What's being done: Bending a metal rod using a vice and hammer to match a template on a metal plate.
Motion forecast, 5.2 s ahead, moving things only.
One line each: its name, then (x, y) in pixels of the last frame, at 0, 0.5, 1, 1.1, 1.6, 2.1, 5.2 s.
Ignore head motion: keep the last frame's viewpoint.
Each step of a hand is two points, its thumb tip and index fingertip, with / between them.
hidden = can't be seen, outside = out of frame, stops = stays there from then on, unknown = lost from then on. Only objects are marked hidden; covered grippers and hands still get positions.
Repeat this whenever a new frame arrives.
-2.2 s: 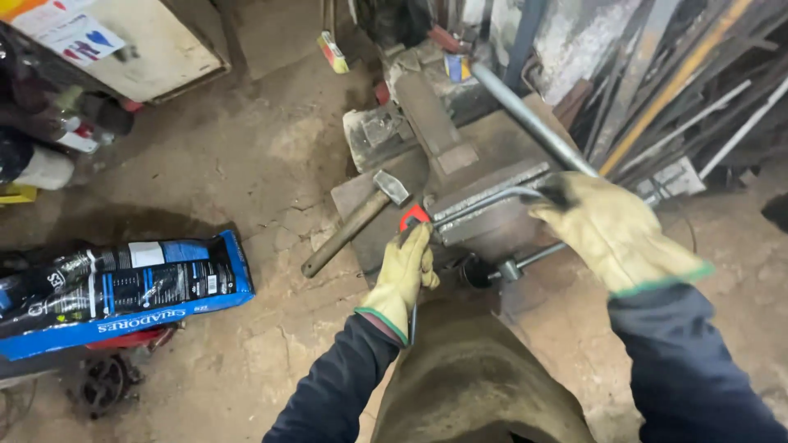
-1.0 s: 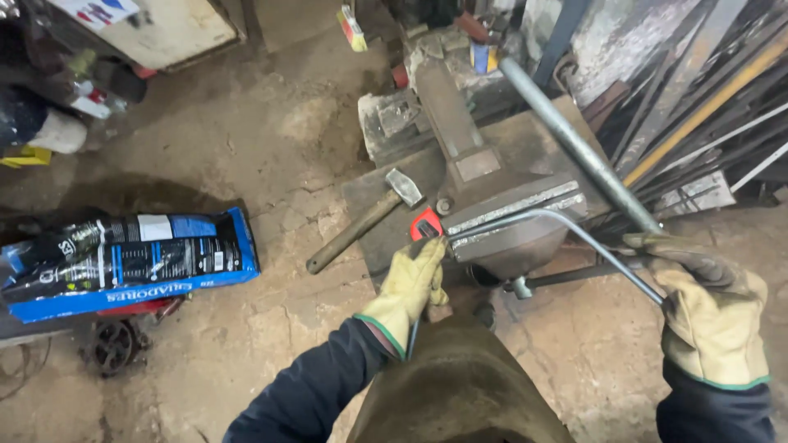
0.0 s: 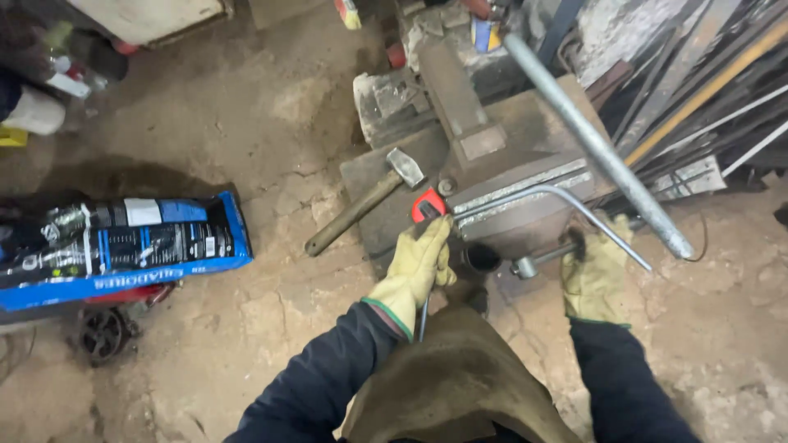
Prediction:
galvanized steel pipe: (597, 145) (597, 145) (597, 145) (597, 145) (610, 59) (674, 142) outside
steel vice handle: (554, 255) (507, 275) (463, 296) (463, 296) (463, 296) (552, 248) (526, 283)
left hand: (447, 227)/(453, 242) (449, 224)/(449, 239) (421, 248)/(429, 266) (412, 265)/(413, 272) (458, 263)/(475, 273) (520, 270)/(500, 259) outside
right hand: (562, 251)/(570, 232) (498, 280)/(489, 276) (579, 293)/(580, 294) (631, 267)/(634, 268) (645, 147)/(657, 143) (648, 281)/(658, 287) outside/(416, 435)

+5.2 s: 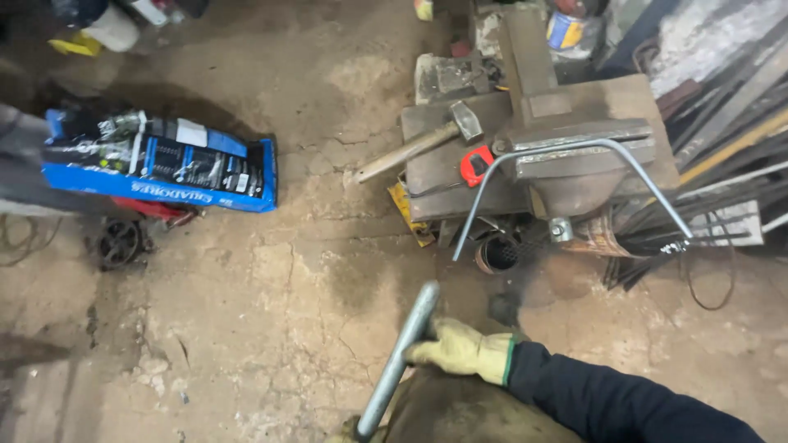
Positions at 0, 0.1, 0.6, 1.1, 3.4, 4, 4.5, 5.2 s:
galvanized steel pipe: (398, 361) (406, 339) (455, 309) (463, 286) hidden (697, 177) (690, 97) (725, 82)
left hand: (378, 435)/(378, 428) (377, 422)/(379, 413) (413, 410)/(400, 395) (408, 411)/(391, 398) unknown
right hand: (415, 355)/(420, 352) (417, 334)/(415, 334) (476, 235)/(465, 232) (434, 376)/(440, 377) (505, 365)/(520, 366) (627, 267)/(633, 274) (662, 209)/(670, 211) (676, 207)/(697, 185)

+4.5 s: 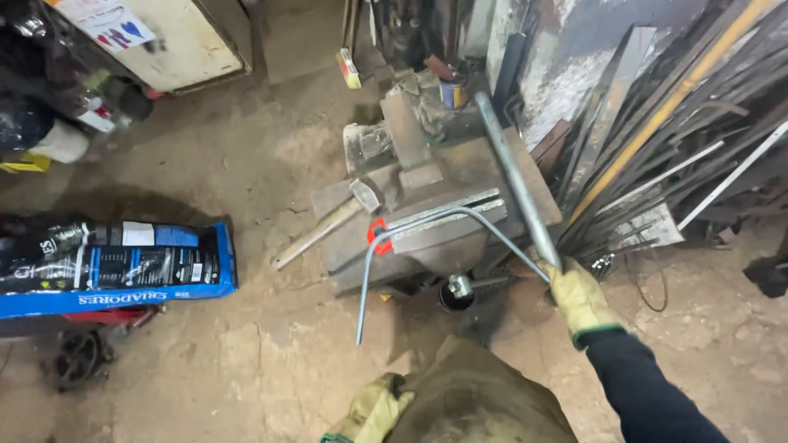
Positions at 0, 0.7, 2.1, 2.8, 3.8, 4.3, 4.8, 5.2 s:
bent metal rod: (422, 220) (422, 220) (422, 220) (422, 220) (420, 235) (429, 245) outside outside
left hand: (429, 368)/(424, 358) (322, 335)/(324, 334) (455, 296)/(438, 291) (445, 373)/(435, 372) (359, 272)/(353, 270) (332, 356)/(344, 340) outside outside
right hand: (545, 268)/(558, 265) (538, 274)/(554, 249) (469, 338)/(475, 323) (469, 300)/(483, 297) (502, 288)/(497, 253) (529, 341)/(530, 337) outside outside

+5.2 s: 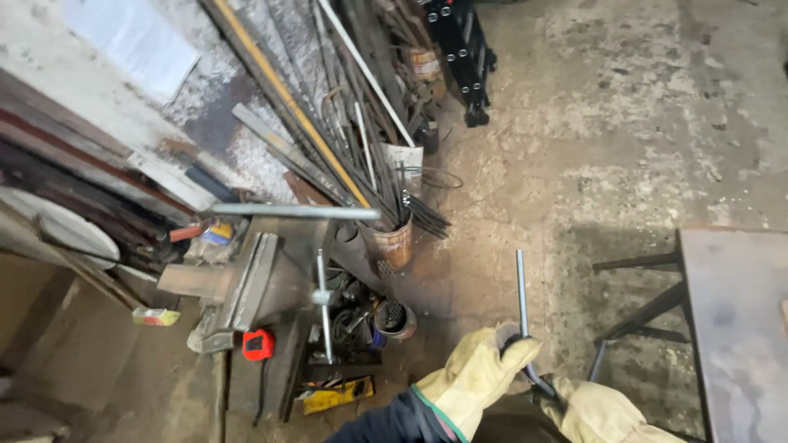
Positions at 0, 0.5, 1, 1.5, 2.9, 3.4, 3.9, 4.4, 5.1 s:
bent metal rod: (542, 384) (690, 340) (685, 358) (751, 383) outside outside outside outside outside
left hand: (536, 348)/(527, 347) (689, 322)/(671, 326) (731, 296)/(710, 295) outside/(773, 320) outside outside outside outside outside
right hand: (587, 389)/(591, 374) (715, 407)/(692, 393) (734, 430)/(711, 425) outside outside outside outside outside outside

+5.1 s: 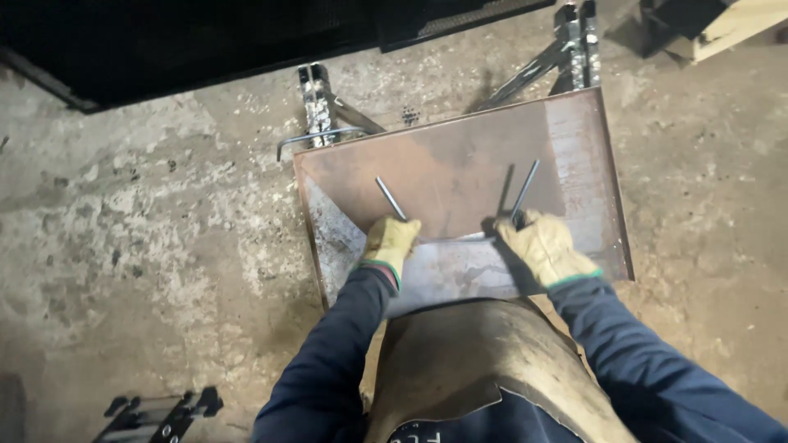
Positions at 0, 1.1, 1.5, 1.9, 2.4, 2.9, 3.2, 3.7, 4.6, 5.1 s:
bent metal rod: (456, 239) (478, 297) (482, 298) (482, 295) (496, 304) outside outside outside outside outside
left hand: (418, 221)/(411, 243) (435, 288)/(423, 310) (413, 301)/(408, 319) (420, 302)/(401, 305) (440, 318)/(441, 295) outside outside outside outside outside
right hand: (497, 218)/(514, 219) (523, 252)/(539, 250) (524, 251)/(541, 254) (523, 250)/(538, 257) (530, 274)/(542, 286) (468, 425)/(471, 403) outside outside outside outside

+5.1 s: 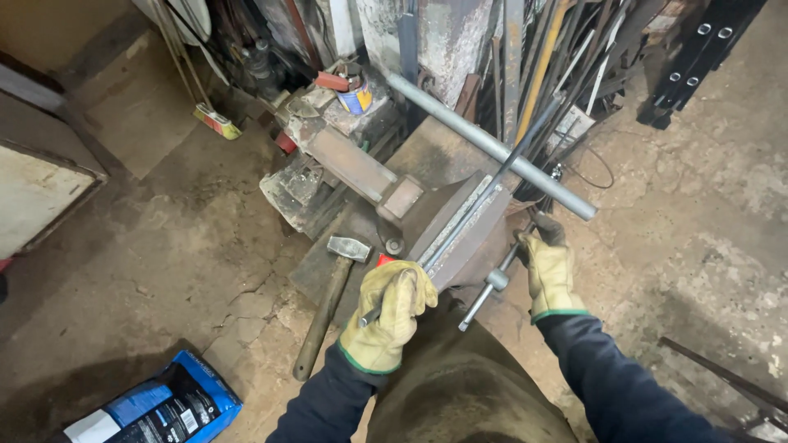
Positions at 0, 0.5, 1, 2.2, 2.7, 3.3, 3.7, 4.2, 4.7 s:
bent metal rod: (459, 224) (463, 224) (468, 224) (456, 250) (456, 250) (459, 239) (437, 239) (440, 237) (442, 244)
wooden-handled hammer: (327, 306) (327, 306) (327, 306) (327, 306) (328, 305) (334, 301) (317, 306) (306, 296) (307, 293)
steel vice handle: (496, 278) (490, 305) (503, 285) (415, 365) (380, 370) (393, 346) stops
left hand: (410, 271)/(415, 306) (414, 272)/(419, 302) (420, 275)/(424, 302) (299, 378)/(298, 371) (295, 340)/(302, 353) (317, 324)/(330, 323) (292, 342)/(298, 350) (266, 348)/(280, 350) (277, 341)/(287, 351)
right hand: (526, 234)/(534, 220) (479, 348)/(480, 338) (509, 273)/(504, 267) (436, 323)/(430, 352) (431, 327)/(423, 349) (572, 45)/(561, 69) (553, 56)/(535, 102) (557, 49)/(530, 98) (561, 67)/(540, 109)

